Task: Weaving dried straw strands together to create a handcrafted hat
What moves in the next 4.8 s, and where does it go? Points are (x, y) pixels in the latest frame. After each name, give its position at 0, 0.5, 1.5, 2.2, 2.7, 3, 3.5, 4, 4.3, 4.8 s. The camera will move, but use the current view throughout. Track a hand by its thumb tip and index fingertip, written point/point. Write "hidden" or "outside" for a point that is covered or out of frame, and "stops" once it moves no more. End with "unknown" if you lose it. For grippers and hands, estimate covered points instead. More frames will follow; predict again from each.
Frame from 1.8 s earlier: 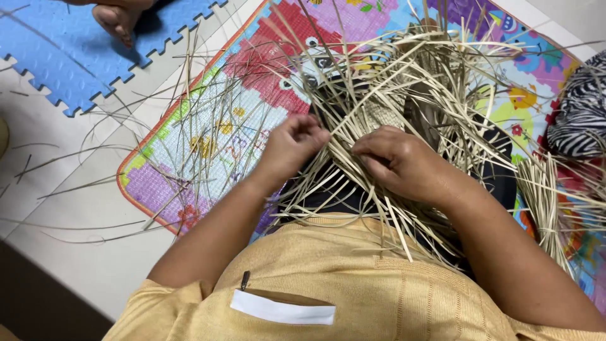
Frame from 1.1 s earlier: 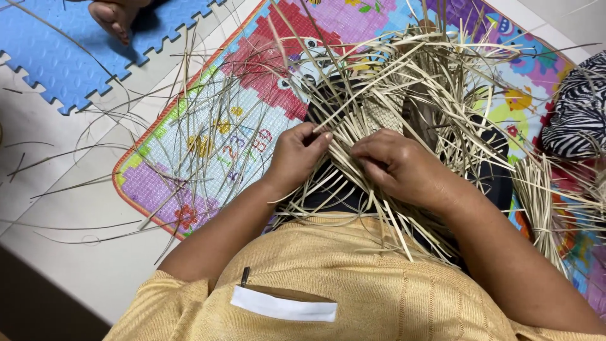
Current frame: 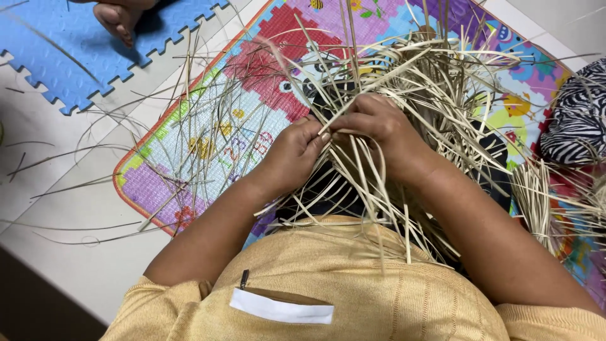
left hand: (325, 135)/(328, 146) (330, 131)/(337, 137) (336, 135)/(340, 135) (339, 127)/(338, 134) (337, 129)/(335, 136) (340, 131)/(340, 138) (339, 125)/(337, 136) (345, 120)/(342, 123) (344, 119)/(345, 122) (347, 122)/(348, 121)
right hand: (335, 136)/(331, 128) (340, 145)/(340, 139) (343, 136)/(340, 121) (347, 149)/(344, 142) (342, 113)/(341, 105) (343, 124)/(342, 117) (357, 138)/(345, 133) (352, 124)/(349, 118) (358, 121)/(352, 120) (346, 126)/(345, 116)

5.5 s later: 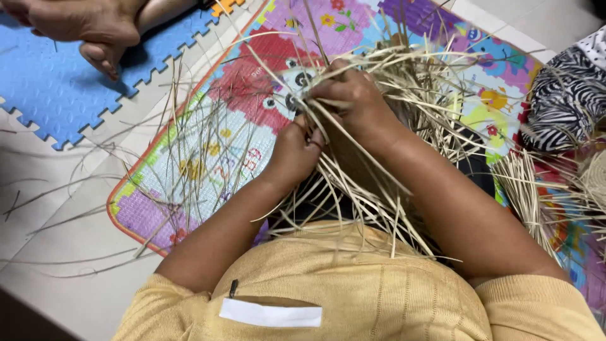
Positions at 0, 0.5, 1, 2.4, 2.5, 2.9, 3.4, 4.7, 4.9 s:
left hand: (323, 128)/(328, 124) (332, 126)/(330, 130) (329, 129)/(326, 131) (323, 137)/(326, 134) (324, 135)/(317, 143) (341, 126)/(335, 126) (345, 117)/(340, 119) (340, 136)/(340, 132) (339, 137)/(337, 131)
right hand: (313, 110)/(309, 101) (343, 139)/(343, 127) (347, 145)/(338, 125) (319, 60)/(318, 68) (327, 32)/(338, 39) (330, 174)/(321, 172) (356, 192)/(356, 196) (377, 173)/(368, 155) (367, 166)/(360, 152)

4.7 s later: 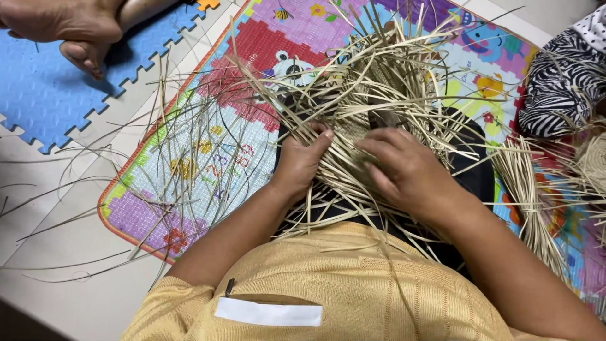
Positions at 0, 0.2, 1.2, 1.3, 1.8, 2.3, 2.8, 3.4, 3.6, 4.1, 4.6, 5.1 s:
right hand: (366, 168)/(357, 150) (357, 160)/(349, 146) (330, 153)/(333, 147) (335, 152)/(334, 146) (343, 145)/(339, 137) (325, 168)/(315, 158) (278, 237)/(274, 235) (271, 218)/(246, 191) (329, 178)/(328, 162) (337, 133)/(328, 124) (311, 125)/(312, 122) (314, 134)/(292, 118)

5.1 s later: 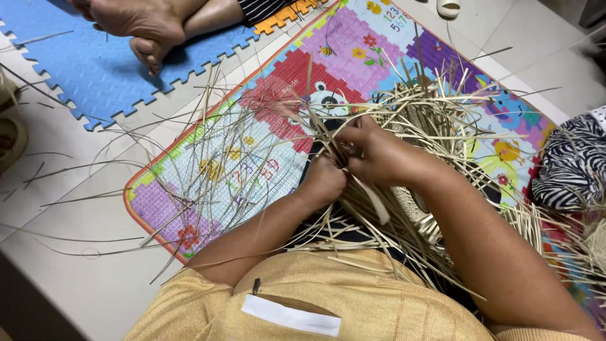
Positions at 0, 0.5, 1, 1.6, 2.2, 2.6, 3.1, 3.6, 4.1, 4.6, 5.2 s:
partly woven straw hat: (407, 166) (404, 166) (406, 166) (415, 171) (418, 172) (421, 173) (414, 177) (420, 176) (420, 177) (409, 171) (406, 163)
left hand: (353, 160)/(355, 160) (361, 163)/(357, 169) (361, 147)/(363, 138) (355, 150)/(356, 136) (410, 166)/(412, 146) (400, 171)/(399, 169) (379, 195)/(389, 180) (370, 191)/(381, 172) (374, 171)/(381, 166) (291, 80)/(299, 90) (347, 183)/(339, 171)
right hand: (351, 162)/(333, 143) (323, 151)/(322, 149) (363, 113)/(360, 115) (461, 122)/(447, 124) (428, 148)/(412, 140) (509, 138)/(494, 131) (543, 168)/(536, 170) (471, 154)/(465, 159) unknown

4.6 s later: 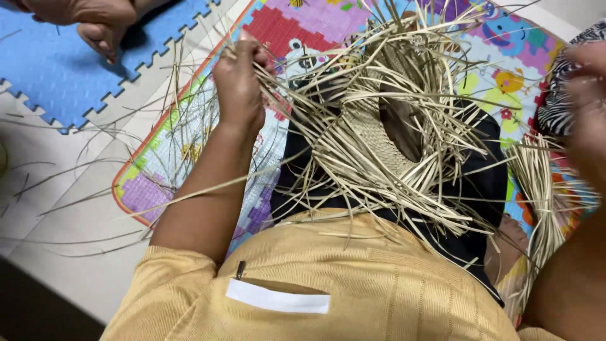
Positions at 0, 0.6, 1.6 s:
left hand: (243, 41)/(256, 51) (329, 148)/(320, 136) (325, 138)/(327, 134)
right hand: (527, 91)/(521, 84) (361, 156)/(357, 137) (358, 159)/(355, 132)

